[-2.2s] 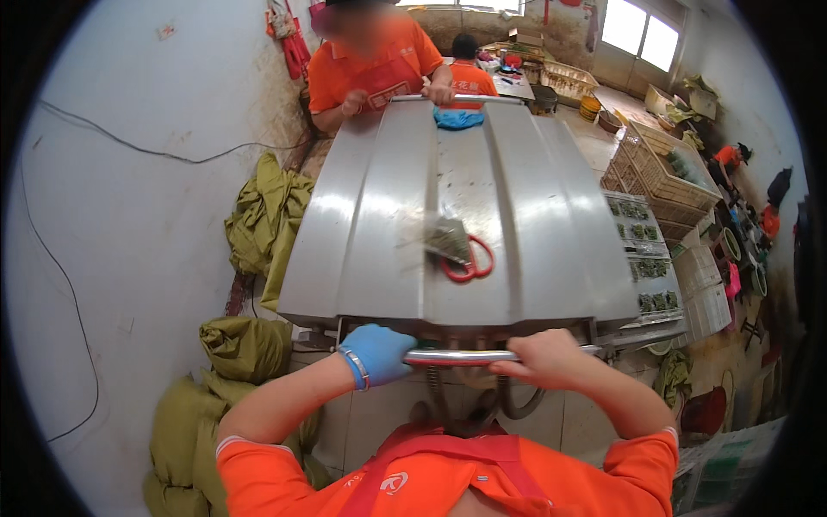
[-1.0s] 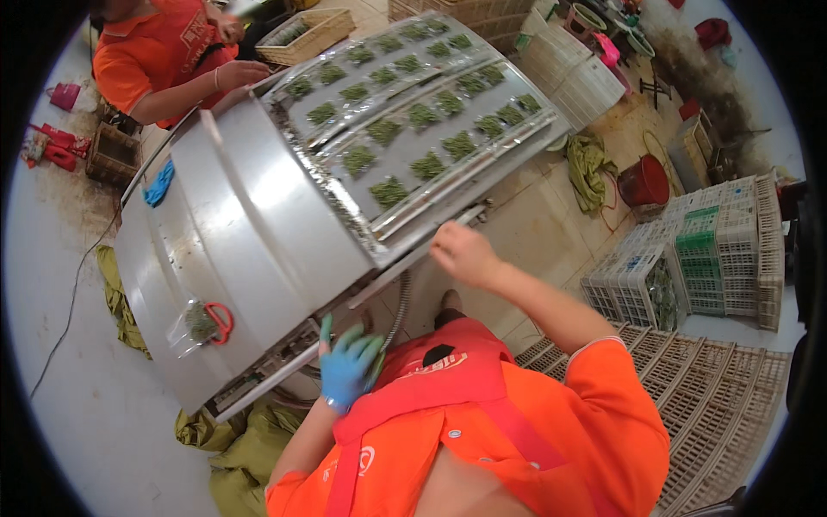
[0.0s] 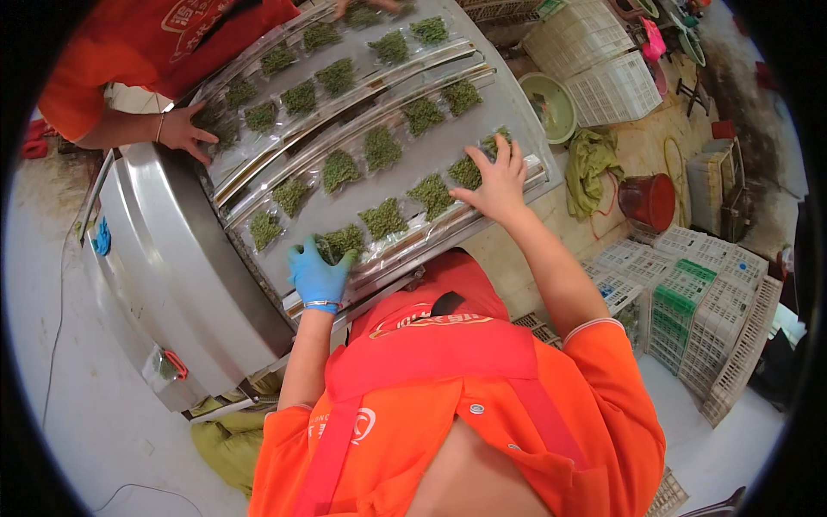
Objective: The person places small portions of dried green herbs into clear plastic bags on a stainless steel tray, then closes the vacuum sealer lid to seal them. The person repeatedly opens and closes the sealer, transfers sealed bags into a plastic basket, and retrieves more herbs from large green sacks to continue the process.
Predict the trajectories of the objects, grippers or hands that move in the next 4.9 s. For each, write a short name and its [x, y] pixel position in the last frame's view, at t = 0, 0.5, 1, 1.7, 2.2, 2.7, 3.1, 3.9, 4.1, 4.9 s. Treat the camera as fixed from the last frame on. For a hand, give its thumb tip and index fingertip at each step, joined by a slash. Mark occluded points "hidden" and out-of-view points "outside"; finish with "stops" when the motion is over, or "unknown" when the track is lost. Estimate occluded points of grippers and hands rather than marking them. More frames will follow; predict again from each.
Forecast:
bunch of sealed herb bags: [426, 196] [495, 143] [541, 92] hidden hidden hidden hidden hidden hidden hidden
bunch of sealed herb bags: [362, 158] [362, 158] [362, 158] [362, 158] [363, 199] [433, 176] [504, 123] [487, 149] [482, 157] hidden
left hand: [352, 253]/[314, 236] [485, 181]/[455, 166] [540, 96]/[516, 85] [415, 169]/[389, 140] [300, 211]/[255, 224] [394, 199]/[355, 193] [496, 127]/[483, 106] [491, 164]/[483, 131] [493, 168]/[477, 144] [472, 206]/[446, 180]
right hand: [456, 192]/[471, 151] [511, 147]/[535, 122] [547, 103]/[548, 100] [435, 154]/[425, 118] [395, 231]/[363, 195] [457, 199]/[452, 198] [528, 121]/[523, 111] [524, 124]/[526, 103] [538, 122]/[549, 108] [555, 118]/[557, 105]

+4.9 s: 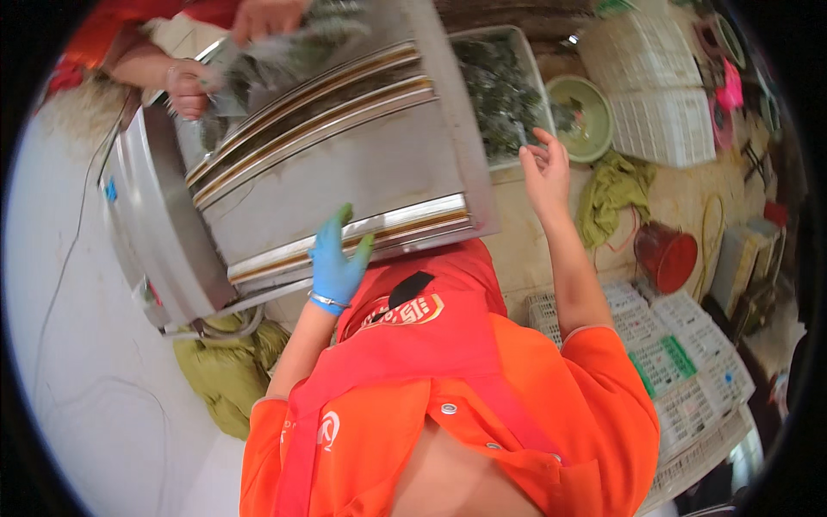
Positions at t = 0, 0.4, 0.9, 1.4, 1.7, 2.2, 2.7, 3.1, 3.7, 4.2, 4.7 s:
clear bag of green herbs: hidden hidden [197, 196] [247, 241] [243, 252] [239, 249] stops
clear bag of green herbs: hidden hidden hidden hidden hidden hidden hidden hidden [227, 238] [256, 243] [256, 238]
left hand: [370, 238]/[348, 207] [307, 261]/[296, 238] [248, 250]/[258, 239] [257, 251]/[262, 246] [250, 265]/[246, 248] [248, 259]/[242, 238] [258, 271]/[250, 254] [278, 291]/[270, 263] [246, 220]/[265, 218] [270, 254]/[262, 232] [267, 240]/[272, 223]
right hand: [522, 151]/[534, 133] [315, 222]/[310, 208] [211, 189]/[201, 188] [255, 245]/[259, 233] [264, 256]/[263, 247] [292, 287]/[294, 283] [279, 258]/[273, 252] [276, 240]/[269, 230] [241, 249]/[236, 247] [289, 243]/[288, 229] [301, 263]/[290, 252]

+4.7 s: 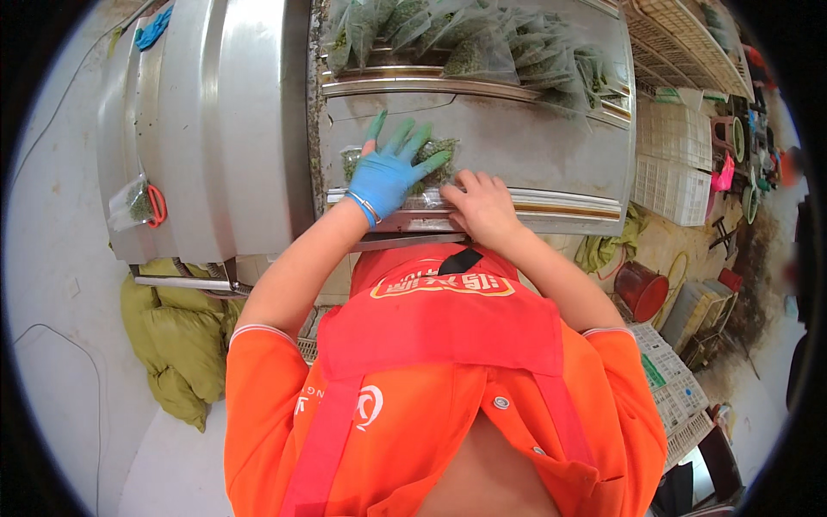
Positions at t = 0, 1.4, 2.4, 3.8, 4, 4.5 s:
clear bag of green herbs: hidden [568, 98] [491, 165] hidden hidden [496, 164]
clear bag of green herbs: hidden hidden hidden [579, 88] [580, 83] [557, 171]
left hand: [414, 172]/[446, 154] [435, 242]/[444, 234] [462, 186]/[464, 150] [538, 148]/[538, 149] [546, 136]/[549, 145] [548, 183]/[542, 171]
right hand: [456, 214]/[452, 196] [575, 132]/[586, 126] [507, 187]/[511, 176] [580, 126]/[588, 123] [580, 109]/[586, 109] [567, 192]/[572, 188]

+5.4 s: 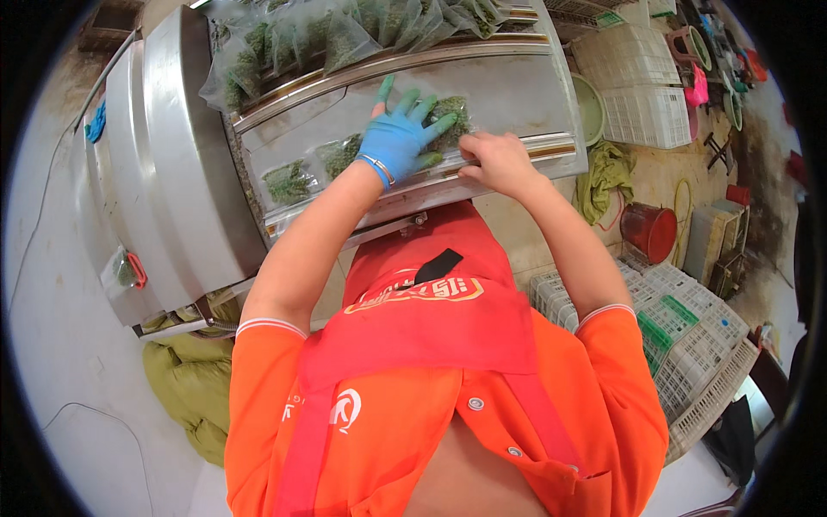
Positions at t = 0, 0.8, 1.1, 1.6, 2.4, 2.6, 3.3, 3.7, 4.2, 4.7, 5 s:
clear bag of green herbs: [446, 123] [439, 127] [432, 142] stops
clear bag of green herbs: hidden hidden hidden hidden [475, 11] [473, 13] [517, 118] [478, 130] [476, 126] [479, 143] [479, 143]
clear bag of green herbs: hidden hidden hidden hidden hidden hidden [463, 20] [463, 20] [463, 20] [463, 20] [480, 24]
left hand: [433, 152]/[453, 117] [426, 160]/[447, 122] [429, 168]/[446, 128] [428, 211]/[432, 185] [451, 205]/[457, 176] [484, 147]/[483, 125] [519, 120]/[515, 125] [483, 152]/[464, 127] [468, 146]/[501, 113] [498, 184]/[507, 163] [510, 124]/[503, 115]
right hand: [469, 179]/[467, 155] [459, 174]/[459, 168] [468, 184]/[459, 173] [459, 201]/[442, 177] [506, 96]/[504, 73] [501, 16]/outside [552, 127]/[552, 119] [513, 135]/[517, 121] [520, 175]/[519, 159] [522, 71]/[513, 52] [517, 35]/[508, 26]

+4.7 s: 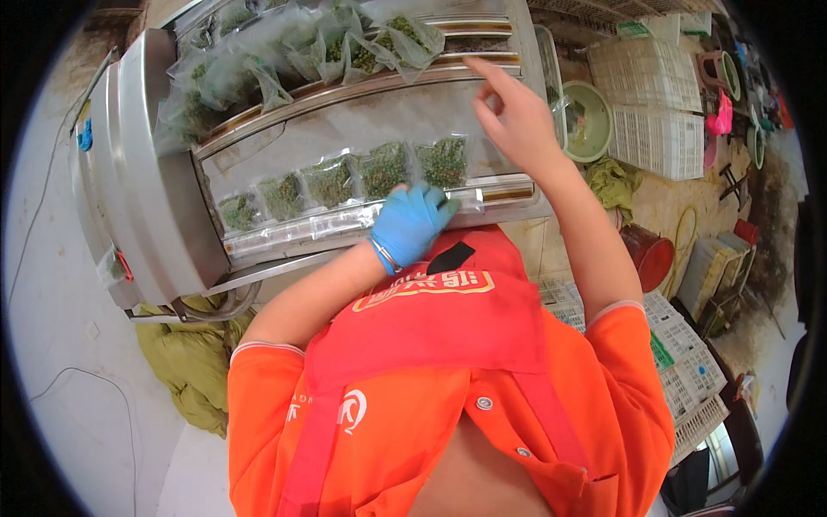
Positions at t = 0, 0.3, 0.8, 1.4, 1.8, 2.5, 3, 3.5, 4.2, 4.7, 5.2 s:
clear bag of green herbs: [411, 39] [428, 46] [485, 131] [493, 146] [495, 152] [485, 150] stops
clear bag of green herbs: hidden hidden hidden hidden hidden [173, 127] [176, 128] [203, 183] [240, 170] [228, 166] [228, 166]
clear bag of green herbs: hidden hidden hidden hidden hidden hidden hidden [225, 176] [244, 154] [256, 141] [236, 168]
left hand: [439, 223]/[452, 201] [449, 167]/[449, 152] [478, 137]/[470, 132] [476, 170]/[499, 145] [478, 181]/[508, 150] [246, 185]/[197, 178] [180, 136]/[180, 135] [190, 166]/[193, 165] [269, 174]/[250, 154] [251, 156]/[234, 135] [232, 141]/[233, 137]
right hand: [473, 104]/[467, 79] [473, 58]/[464, 45] [502, 161]/[509, 153] [509, 195]/[515, 174] [510, 200]/[511, 194] [386, 197]/[362, 177] [200, 106]/[199, 97] [213, 151]/[222, 141] [264, 125]/[263, 115] [246, 99]/[258, 92] [261, 127]/[266, 118]

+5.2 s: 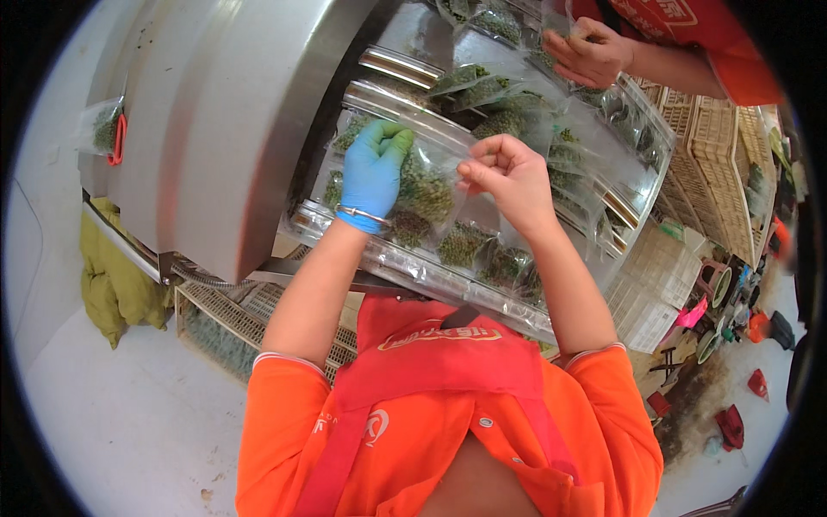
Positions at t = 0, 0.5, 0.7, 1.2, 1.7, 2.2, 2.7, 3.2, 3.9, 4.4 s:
clear bag of green herbs: [426, 187] [428, 186] [429, 186] [425, 165] stops
clear bag of green herbs: [504, 125] [504, 125] [504, 125] [510, 123] [510, 209] [501, 243] [484, 211] [482, 199] [497, 203] [497, 203]
clear bag of green herbs: hidden hidden hidden hidden [614, 218] [614, 218] [614, 218] [614, 218] [659, 257] [606, 249]
left hand: [408, 135]/[407, 129] [429, 178]/[434, 135] [417, 206]/[435, 160] [411, 181]/[437, 144] [497, 196]/[505, 173] [489, 206]/[495, 202] [484, 219]/[497, 181] [470, 205]/[493, 179] [594, 201]/[602, 196] [559, 215]/[556, 197]
right hand: [463, 162]/[469, 157] [466, 171]/[473, 158] [492, 168]/[487, 152] [518, 136]/[508, 146] [525, 218]/[535, 207] [539, 218]/[539, 209] [528, 202]/[531, 183] [529, 231]/[528, 207] [612, 229]/[626, 210] [573, 244]/[580, 220]

